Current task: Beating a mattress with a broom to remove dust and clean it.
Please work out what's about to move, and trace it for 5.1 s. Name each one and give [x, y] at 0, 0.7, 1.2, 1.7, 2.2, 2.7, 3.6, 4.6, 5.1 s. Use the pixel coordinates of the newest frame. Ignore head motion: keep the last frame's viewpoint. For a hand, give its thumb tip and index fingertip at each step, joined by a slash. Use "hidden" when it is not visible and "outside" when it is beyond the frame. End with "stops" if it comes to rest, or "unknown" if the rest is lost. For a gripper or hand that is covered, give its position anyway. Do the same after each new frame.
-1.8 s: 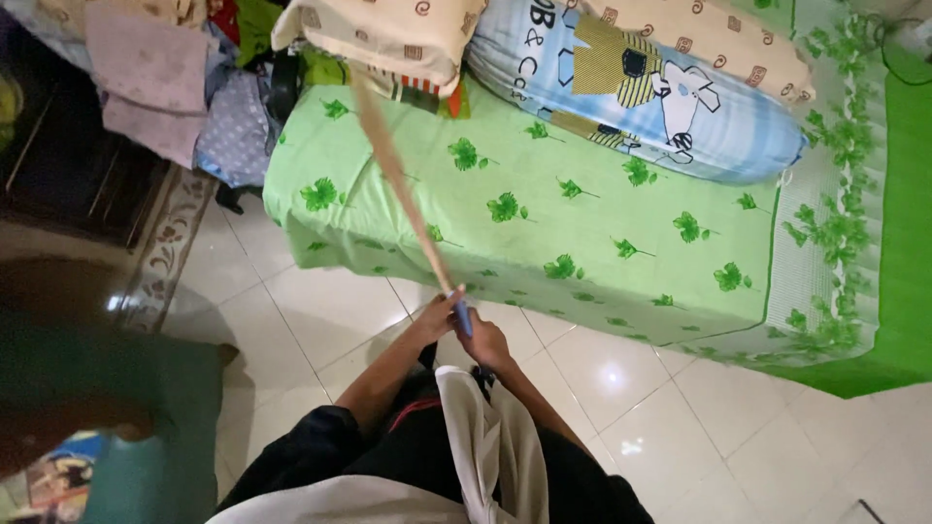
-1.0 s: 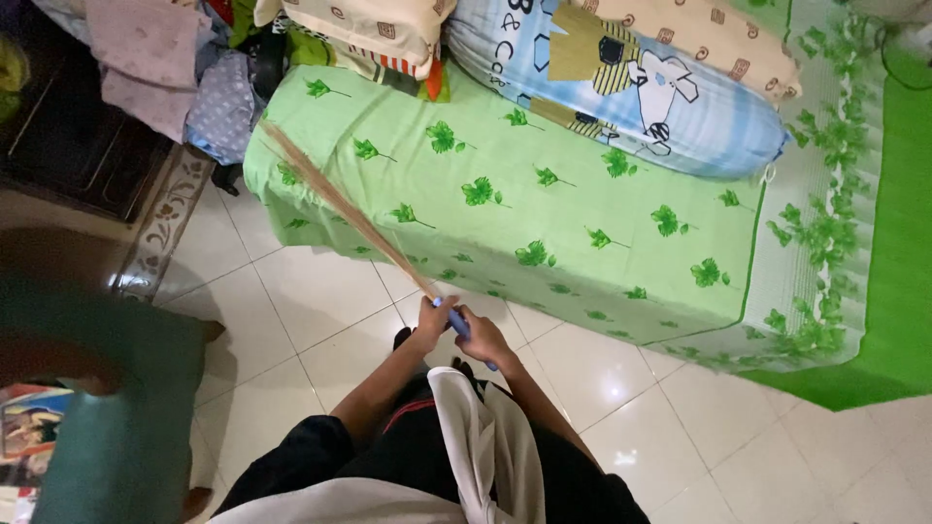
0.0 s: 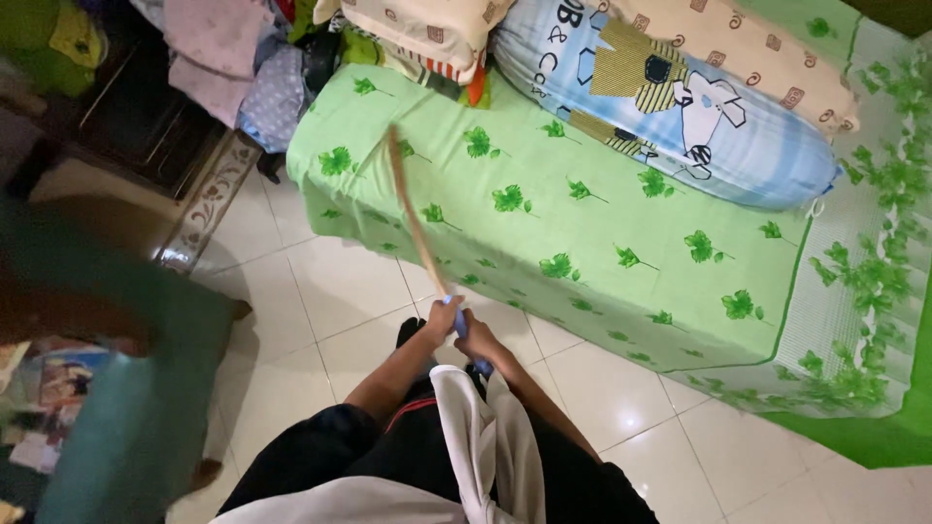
stick broom with blue handle: [425, 253] [381, 189] [399, 210] [428, 217] [448, 246] [455, 259] [522, 259] [546, 82] [547, 65]
left hand: [467, 293]/[458, 305] [456, 249]/[440, 247] [458, 247]/[452, 251] [475, 262]/[469, 268] [497, 301]/[487, 297] [507, 311]/[502, 321] [543, 312]/[526, 307] [522, 180]/[521, 170] [522, 157]/[521, 147]
right hand: [457, 341]/[461, 315] [446, 292]/[453, 261] [452, 295]/[456, 271] [466, 323]/[475, 299] [493, 360]/[500, 338] [501, 374]/[508, 349] [518, 350]/[521, 349] [510, 202]/[514, 197] [508, 181]/[512, 183]

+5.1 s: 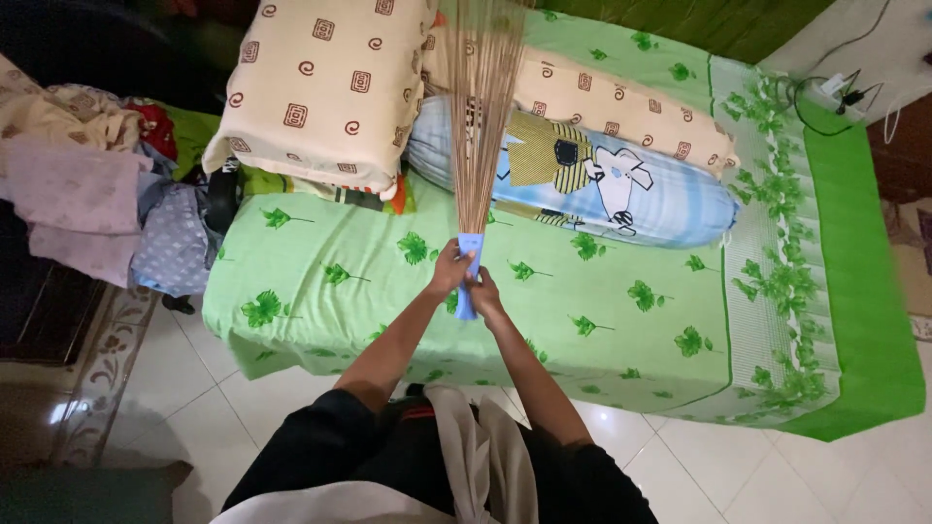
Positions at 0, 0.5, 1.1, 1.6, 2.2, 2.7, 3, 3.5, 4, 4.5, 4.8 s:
stick broom with blue handle: [476, 157] [473, 153] [481, 156] [505, 164] [552, 210] [580, 213] [611, 198] [627, 206] [631, 212] [625, 217] [629, 192]
left hand: [476, 249]/[470, 236] [473, 246]/[469, 237] [480, 245]/[473, 238] [512, 252]/[497, 242] [556, 271]/[541, 263] [576, 280]/[564, 273] [593, 280]/[582, 265] [603, 283]/[595, 272] [607, 287]/[601, 280] [601, 279]/[591, 271] [611, 269]/[597, 267]
right hand: [466, 270]/[469, 269] [465, 267]/[469, 265] [468, 270]/[478, 268] [499, 284]/[500, 281] [542, 302]/[539, 305] [571, 306]/[566, 308] [583, 304]/[578, 304] [591, 306]/[586, 306] [589, 308]/[586, 307] [588, 299]/[581, 302] [586, 295]/[584, 294]

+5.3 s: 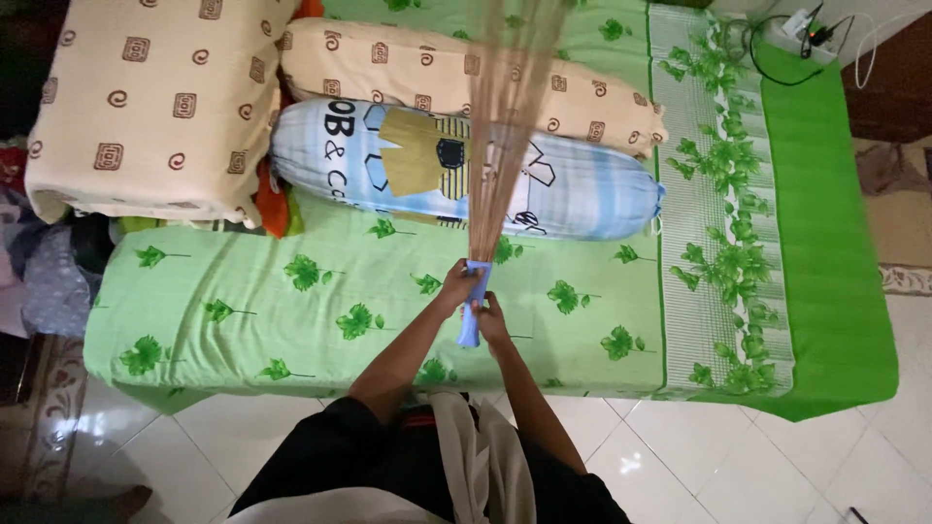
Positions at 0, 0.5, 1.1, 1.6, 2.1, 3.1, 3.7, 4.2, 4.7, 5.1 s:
stick broom with blue handle: [494, 175] [431, 191] [383, 187] [375, 218] [394, 265] [381, 401] [288, 407] [277, 397] [297, 414] [364, 392]
left hand: [486, 267]/[481, 263] [438, 267]/[430, 265] [399, 268]/[396, 265] [403, 295]/[396, 290] [431, 336]/[416, 318] [449, 423]/[444, 414] [381, 426]/[372, 418] [363, 416]/[362, 412] [364, 439]/[369, 447] [417, 437]/[405, 424]
right hand: [471, 298]/[473, 295] [431, 300]/[435, 297] [396, 305]/[401, 299] [397, 323]/[403, 321] [425, 361]/[439, 361] [463, 476]/[447, 435] [401, 492]/[387, 449] [375, 487]/[367, 444] [366, 508]/[360, 468] [409, 514]/[418, 465]

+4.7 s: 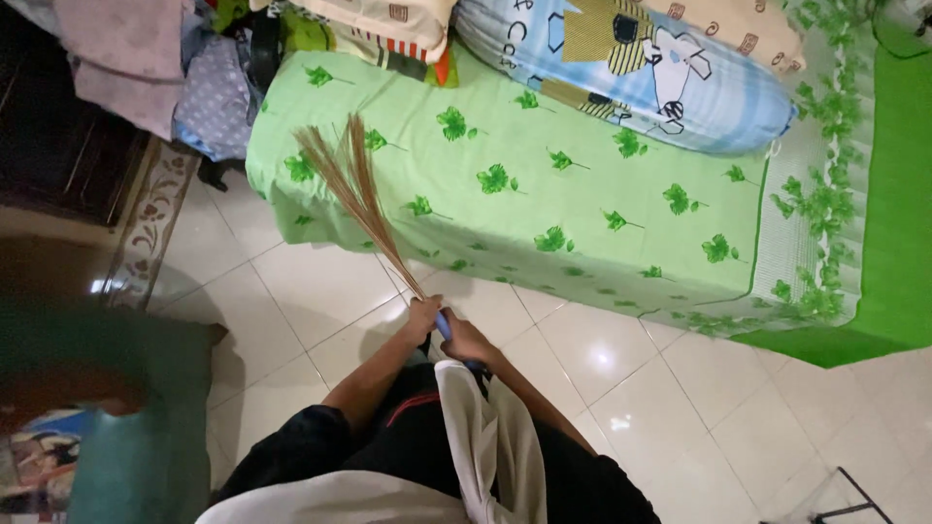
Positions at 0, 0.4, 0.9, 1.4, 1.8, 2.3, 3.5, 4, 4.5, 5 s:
stick broom with blue handle: [393, 253] [459, 244] [538, 279] [598, 287] [654, 296] [686, 279] [743, 283] [709, 270] [791, 240] [766, 205]
left hand: [446, 291]/[447, 300] [496, 297]/[481, 289] [568, 323]/[542, 322] [606, 329]/[581, 324] [643, 331]/[625, 314] [664, 309]/[657, 296] [724, 315]/[705, 303] [714, 310]/[686, 298] [775, 281]/[750, 265] [764, 247]/[739, 238]
right hand: [445, 344]/[442, 313] [487, 352]/[500, 314] [548, 375]/[555, 341] [580, 355]/[582, 353] [604, 332]/[611, 336] [623, 297]/[627, 303] [685, 316]/[696, 317] [669, 320]/[668, 322] [741, 293]/[750, 288] [747, 284]/[746, 274]

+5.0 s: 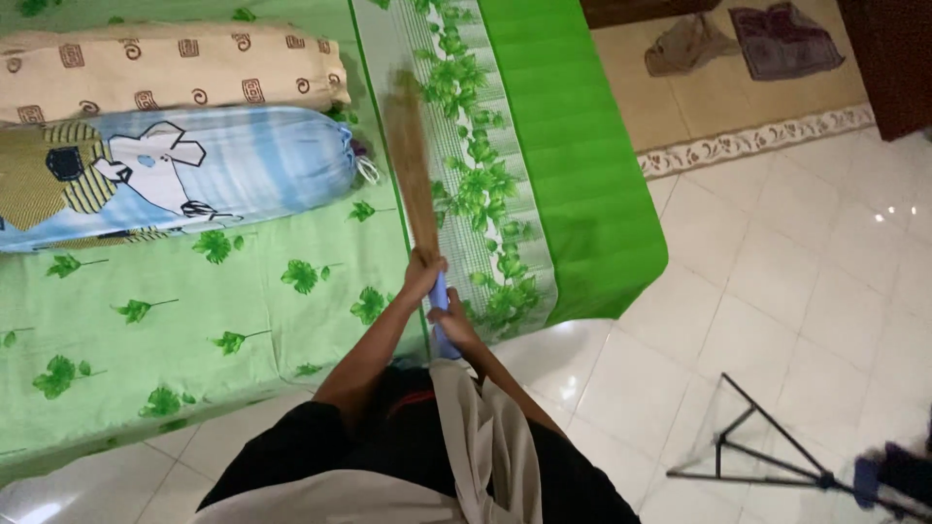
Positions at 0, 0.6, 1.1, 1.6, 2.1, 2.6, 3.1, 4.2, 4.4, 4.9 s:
stick broom with blue handle: [422, 215] [577, 230] [516, 243] [483, 208] [445, 210] [451, 199] [469, 188] [418, 86] [388, 80] [535, 121]
left hand: [443, 258]/[426, 254] [575, 266]/[563, 255] [544, 269]/[508, 260] [509, 243]/[475, 232] [473, 235]/[448, 236] [476, 234]/[452, 228] [489, 213]/[482, 219] [432, 130]/[413, 128] [420, 122]/[415, 132] [540, 161]/[527, 170]
right hand: [430, 313]/[436, 296] [539, 297]/[550, 287] [529, 316]/[532, 305] [508, 292]/[508, 276] [474, 279]/[475, 268] [463, 277]/[469, 261] [479, 256]/[486, 238] [414, 163]/[429, 143] [419, 167]/[424, 150] [515, 188]/[525, 183]

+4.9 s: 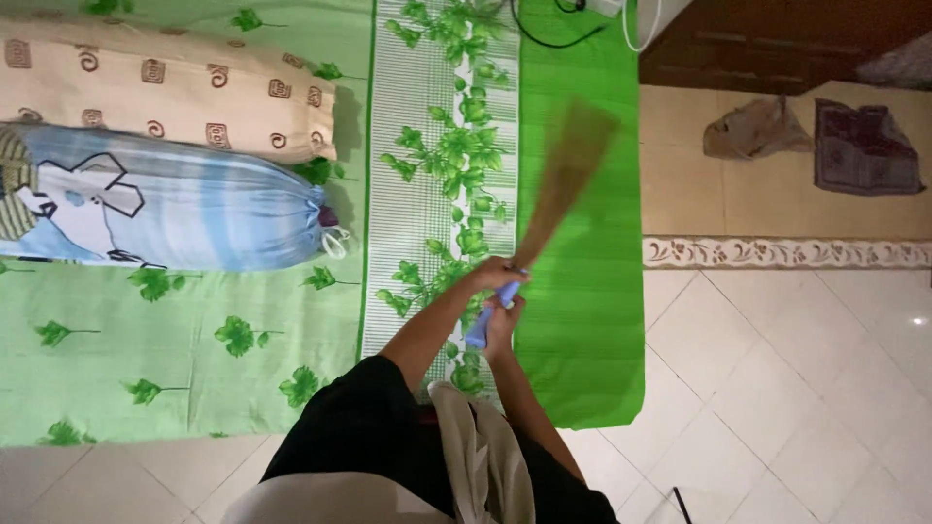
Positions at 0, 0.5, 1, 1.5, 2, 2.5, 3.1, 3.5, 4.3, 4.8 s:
stick broom with blue handle: [539, 229] [537, 244] [510, 262] [400, 267] [418, 273] [437, 305] [560, 381] [476, 373] [361, 406] [271, 439]
left hand: [531, 274]/[518, 272] [535, 289]/[519, 290] [508, 302]/[503, 290] [418, 310]/[408, 294] [422, 328]/[410, 307] [440, 355]/[435, 331] [544, 426]/[536, 395] [502, 408]/[490, 394] [404, 443]/[394, 427] [350, 456]/[344, 454]
right hand: [493, 297]/[508, 291] [494, 315]/[514, 305] [471, 333]/[487, 322] [395, 362]/[406, 337] [388, 379]/[406, 356] [411, 405]/[431, 377] [500, 453]/[524, 442] [479, 482]/[493, 449] [403, 520]/[408, 477] outside/[353, 490]

